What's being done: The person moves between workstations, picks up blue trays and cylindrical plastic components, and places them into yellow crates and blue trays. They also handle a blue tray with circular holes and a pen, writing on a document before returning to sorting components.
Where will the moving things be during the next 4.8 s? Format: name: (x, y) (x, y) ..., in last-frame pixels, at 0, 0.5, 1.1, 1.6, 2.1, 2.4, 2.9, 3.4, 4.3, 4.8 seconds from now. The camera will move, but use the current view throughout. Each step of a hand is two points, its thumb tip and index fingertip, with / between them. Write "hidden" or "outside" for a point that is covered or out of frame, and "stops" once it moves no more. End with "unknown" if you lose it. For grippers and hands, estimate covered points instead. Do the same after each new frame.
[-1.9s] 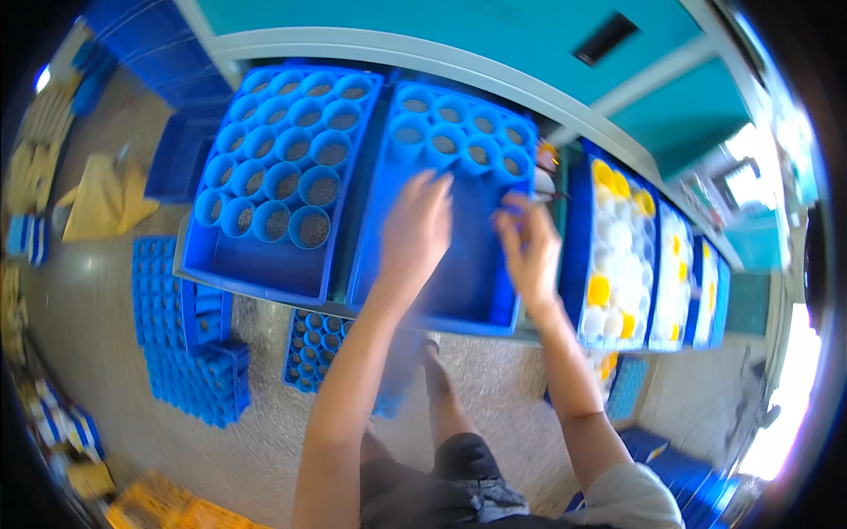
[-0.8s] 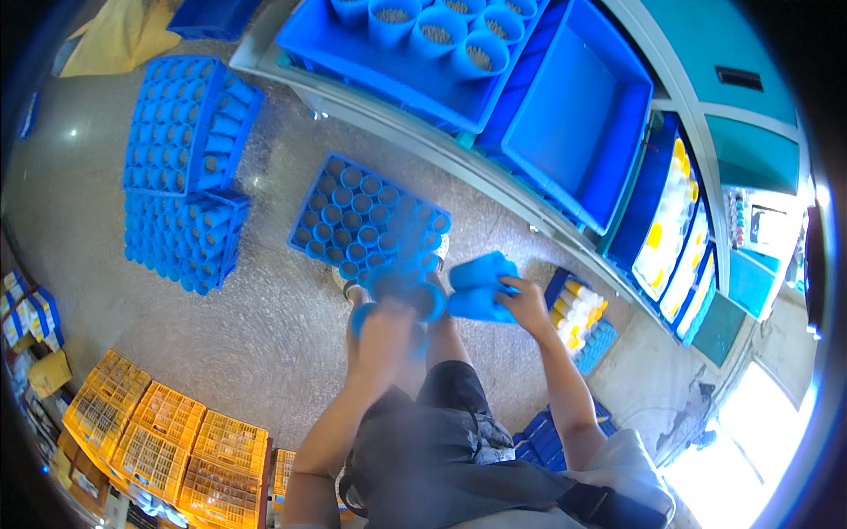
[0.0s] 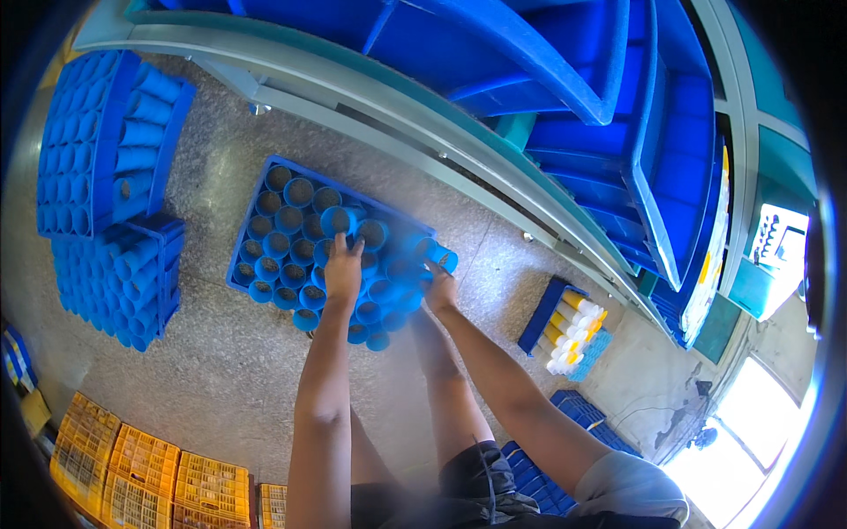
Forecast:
bunch of blue cups: (351, 238) (389, 240) hidden hidden hidden hidden hidden hidden hidden hidden
bunch of blue cups: outside outside outside (202, 431) (269, 308) (272, 289) (276, 293) hidden hidden hidden
left hand: (358, 258)/(368, 241) (482, 263)/(492, 240) outside (230, 467)/(221, 447) (278, 322)/(278, 309) (287, 315)/(290, 292) (315, 323)/(303, 308) (387, 376)/(369, 369) (357, 412)/(319, 404) unknown
right hand: (423, 281)/(424, 258) (433, 299)/(437, 271) outside unknown

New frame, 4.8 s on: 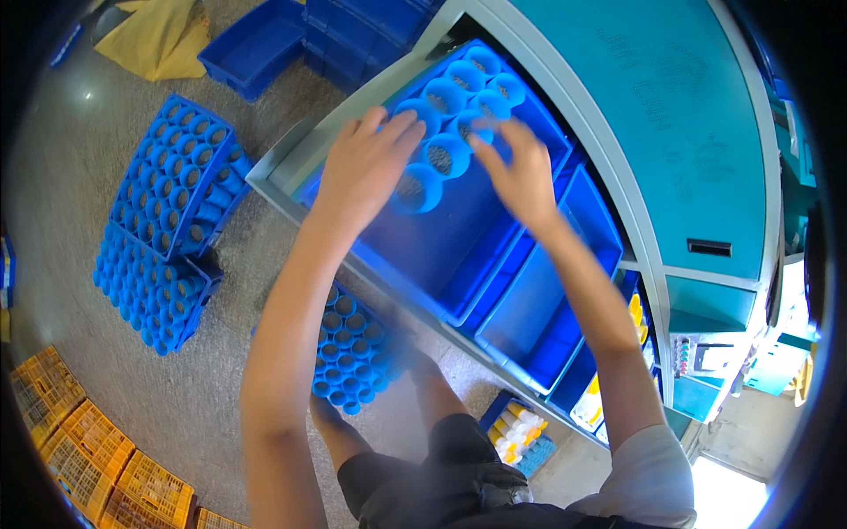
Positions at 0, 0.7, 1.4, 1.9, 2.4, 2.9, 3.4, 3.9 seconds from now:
bunch of blue cups: (417, 156) (247, 337) (273, 330) hidden hidden hidden hidden hidden
bunch of blue cups: (490, 108) (509, 155) (324, 291) hidden hidden hidden hidden hidden
bunch of blue cups: hidden (395, 203) hidden hidden (445, 156) (316, 312) (240, 335) (267, 333)
bunch of blue cups: (464, 77) hidden hidden hidden (490, 108) (491, 166) (294, 314) (299, 294)
left hand: (390, 159)/(409, 134) (237, 374)/(230, 353) (269, 338)/(269, 336) (281, 328)/(280, 318) (437, 182)/(435, 181) (306, 358)/(308, 331) (245, 351)/(244, 346) (265, 347)/(264, 345)
right hand: (466, 154)/(471, 139) (528, 188)/(527, 159) (299, 301)/(308, 294) (296, 324)/(299, 316) (489, 134)/(501, 124) (514, 186)/(524, 165) (303, 330)/(309, 321) (297, 307)/(305, 296)

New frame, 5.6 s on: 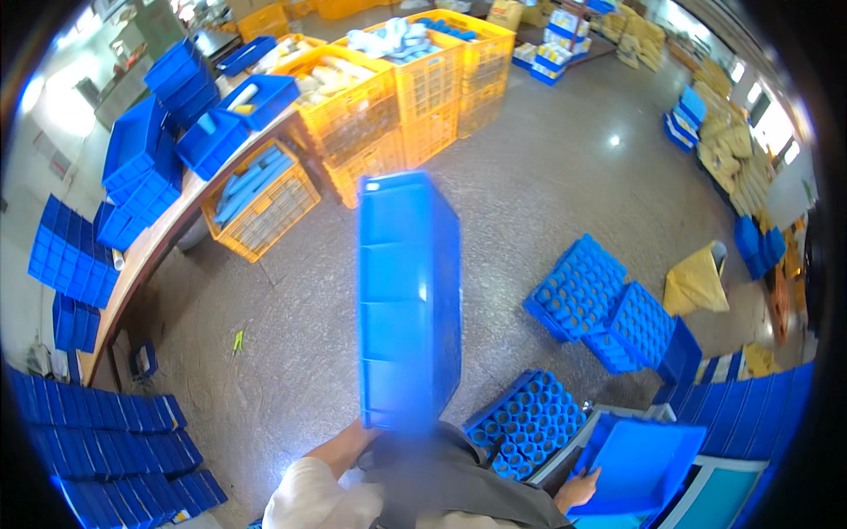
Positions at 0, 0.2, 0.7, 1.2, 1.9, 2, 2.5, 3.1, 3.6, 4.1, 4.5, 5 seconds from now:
blue plastic tray: (408, 302) (320, 248) (228, 183) (204, 149) (204, 136) stops
blue plastic tray: (638, 466) (576, 321) (353, 111) (266, 88) stops
green air blow gun: (238, 341) (238, 341) (238, 341) (238, 341) (238, 341) (238, 341) (238, 341) (238, 341) (238, 341) (241, 344) (246, 334) (213, 347)
left hand: (411, 396)/(424, 392) (334, 331)/(347, 325) (232, 226)/(231, 226) (210, 158)/(209, 163) (178, 121)/(169, 132) (176, 97)/(167, 100) (110, 173)/(107, 174) (210, 343)/(218, 353) (226, 353)/(242, 369) (226, 348)/(242, 361) (225, 354)/(240, 364) (213, 346)/(219, 364)
right hand: (579, 477)/(595, 476) (567, 352)/(584, 344) (362, 138)/(367, 132) (282, 84)/(274, 87) (216, 96)/(207, 91) (200, 102)/(191, 96) (131, 218)/(116, 211) (199, 325)/(200, 325) (245, 338)/(233, 342) (232, 346)/(231, 344) (242, 341)/(238, 345) (216, 358)/(213, 358)

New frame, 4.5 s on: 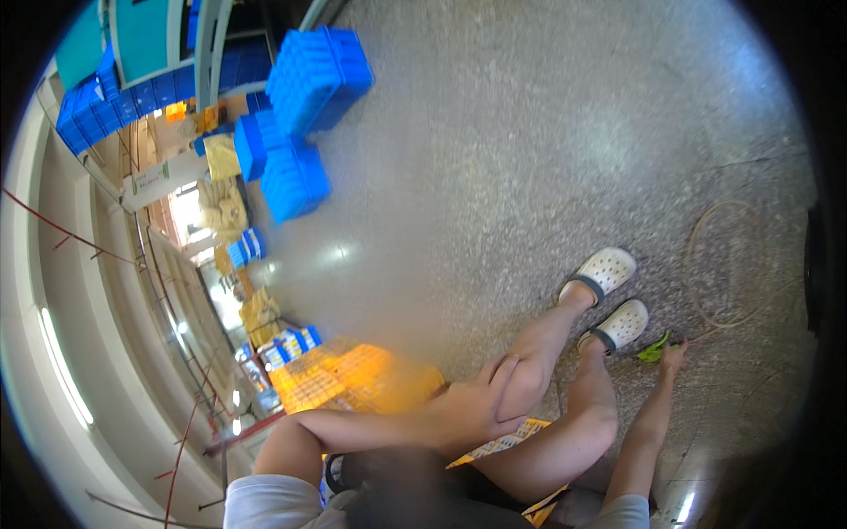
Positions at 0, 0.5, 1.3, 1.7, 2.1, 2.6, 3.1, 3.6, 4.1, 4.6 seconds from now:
green air blow gun: (654, 350) (665, 408) hidden hidden hidden hidden hidden hidden outside (321, 463)
left hand: (520, 412)/(512, 362) (526, 451)/(540, 416) unknown
right hand: (669, 345)/(684, 343) (683, 383)/(689, 387) unknown

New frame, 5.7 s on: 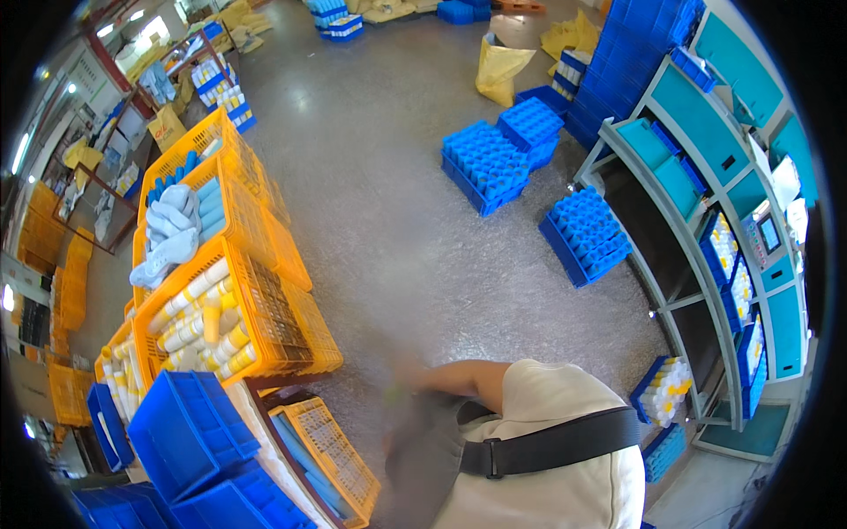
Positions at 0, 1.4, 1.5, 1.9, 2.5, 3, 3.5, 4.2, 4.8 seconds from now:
blue plastic tray: (192, 434) (192, 434) (192, 434) (185, 441) (180, 443) (178, 441) (159, 338) (217, 158) (207, 170)
green air blow gun: (394, 393) (326, 288) (304, 281) (255, 286) (189, 316) outside outside outside hidden
blue tray holding white and yellow cups: hidden (218, 416) (218, 416) (218, 416) (218, 416) (218, 416) (218, 416) (204, 426) (186, 288)
left hand: (378, 461)/(383, 464) (286, 400)/(287, 399) (277, 387)/(277, 387) (212, 436)/(231, 423) (209, 418)/(223, 415) (251, 503)/(258, 500) (218, 452)/(204, 458) (228, 392)/(218, 403) (197, 234)/(186, 241)
right hand: (402, 378)/(403, 375) (338, 305)/(332, 299) (312, 296)/(307, 288) (253, 292)/(248, 289) (182, 317)/(188, 325) (165, 397)/(151, 388) (197, 326)/(200, 332) (250, 132)/(251, 128) (227, 135)/(229, 134)

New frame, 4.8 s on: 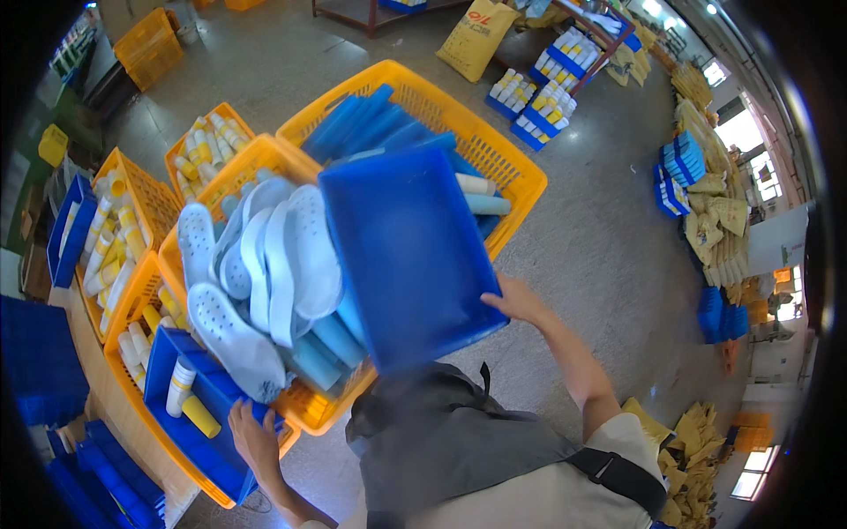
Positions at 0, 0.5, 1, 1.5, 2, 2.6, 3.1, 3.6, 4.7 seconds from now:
blue plastic tray: (413, 255) (420, 232) (430, 209) (453, 275) (461, 254) stops
stack of nested blue cups: hidden hidden hidden (413, 150) (465, 209) (515, 247) (497, 277) (486, 287) (487, 259)
left hand: (272, 420)/(253, 404) (407, 288)/(389, 277) (481, 275)/(463, 256) (510, 317)/(500, 321) (479, 208)/(450, 239) (498, 246)/(493, 236) (482, 286)/(483, 271) (500, 286)/(489, 276) (525, 277)/(537, 281)
right hand: (484, 295)/(489, 279) (467, 209)/(462, 195) (473, 176)/(464, 168) (437, 155)/(430, 139) (505, 185)/(468, 179) (405, 201)/(408, 235) (455, 261)/(456, 283) (431, 261)/(437, 293) (452, 237)/(456, 261)

